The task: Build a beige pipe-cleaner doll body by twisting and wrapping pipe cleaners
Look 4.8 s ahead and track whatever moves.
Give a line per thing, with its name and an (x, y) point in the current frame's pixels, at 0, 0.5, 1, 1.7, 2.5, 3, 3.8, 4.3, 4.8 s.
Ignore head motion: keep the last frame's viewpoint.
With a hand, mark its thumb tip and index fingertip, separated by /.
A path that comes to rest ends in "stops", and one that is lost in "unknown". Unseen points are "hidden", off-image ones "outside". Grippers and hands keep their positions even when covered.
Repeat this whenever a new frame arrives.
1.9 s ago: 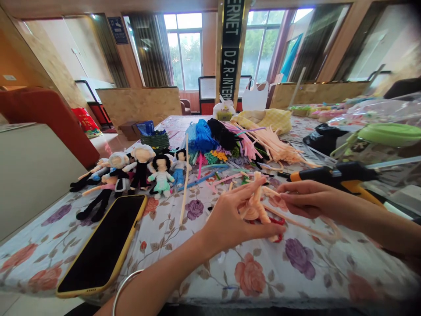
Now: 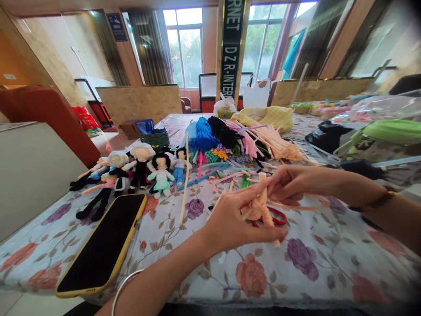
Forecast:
beige pipe-cleaner doll body: (261, 204) (261, 203) (262, 204) (261, 204) (268, 203) (266, 195) (264, 190) (259, 187) (254, 185)
left hand: (295, 239)/(276, 182) (293, 238)/(274, 182) (292, 237)/(274, 182) (290, 234)/(273, 179) (269, 213)/(260, 172) (263, 202)/(263, 188) (254, 197)/(264, 186) (247, 194)/(261, 181) (252, 192)/(258, 188)
right hand: (273, 202)/(269, 207) (276, 201)/(277, 208) (274, 196)/(271, 203) (275, 188)/(261, 199) (281, 190)/(265, 197) (283, 182)/(264, 189) (279, 183)/(265, 187) (272, 187)/(269, 198) (271, 195)/(270, 197)

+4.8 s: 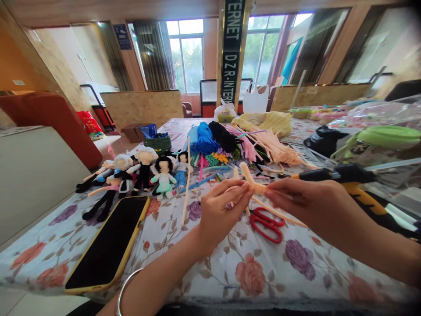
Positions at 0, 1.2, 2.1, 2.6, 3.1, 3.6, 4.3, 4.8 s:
beige pipe-cleaner doll body: (253, 187) (261, 192) (242, 187) (239, 188) (240, 189) (241, 187) stops
left hand: (251, 194)/(256, 190) (254, 198)/(262, 190) (247, 186)/(247, 183) (250, 187)/(245, 187) stops
right hand: (268, 196)/(268, 199) (264, 190)/(259, 190) (258, 180)/(250, 182) (254, 180)/(244, 181) (262, 186)/(252, 186) (260, 183)/(252, 183) (258, 182)/(250, 185) (255, 185)/(248, 190)

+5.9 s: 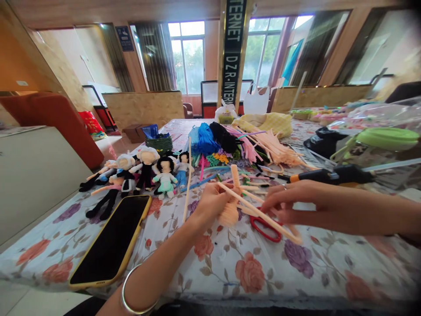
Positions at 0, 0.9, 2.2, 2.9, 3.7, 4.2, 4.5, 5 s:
beige pipe-cleaner doll body: (235, 198) (248, 214) (253, 217) (252, 216) (252, 215) (249, 212) stops
left hand: (242, 191)/(243, 192) (257, 210)/(254, 215) (262, 213)/(261, 214) (261, 211)/(261, 212) (261, 212)/(259, 211) (260, 207)/(260, 209) (258, 204)/(259, 207) (260, 205)/(258, 206)
right hand: (278, 217)/(263, 213) (243, 157)/(246, 166) (289, 185)/(272, 174) (274, 179)/(261, 178) (277, 195)/(267, 197) (261, 196)/(261, 201) stops

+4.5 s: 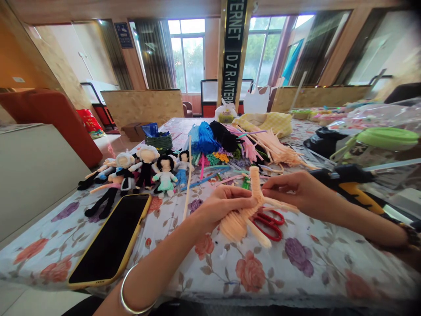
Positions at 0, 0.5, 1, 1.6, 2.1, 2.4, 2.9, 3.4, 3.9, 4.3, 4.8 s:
beige pipe-cleaner doll body: (251, 208) (251, 208) (246, 203) (242, 195) (243, 192) (244, 196) (251, 209) (254, 211) (246, 199) (241, 193) (239, 197)
left hand: (260, 203)/(260, 206) (261, 203)/(259, 205) (256, 197)/(256, 198) (253, 189)/(253, 191) (251, 190)/(254, 190) (251, 192)/(254, 195) (262, 203)/(263, 205) (266, 210)/(268, 208) (256, 193)/(256, 193) (249, 188)/(251, 189) (249, 191)/(250, 194)
right hand: (259, 195)/(261, 202) (261, 195)/(260, 200) (258, 197)/(264, 210) stops

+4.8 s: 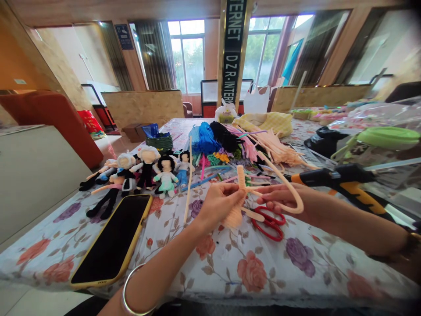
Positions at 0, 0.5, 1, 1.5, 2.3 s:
right hand: (263, 199)/(259, 195) (265, 191)/(258, 190) (254, 193)/(248, 194) (256, 192)/(247, 194) (263, 194)/(255, 200)

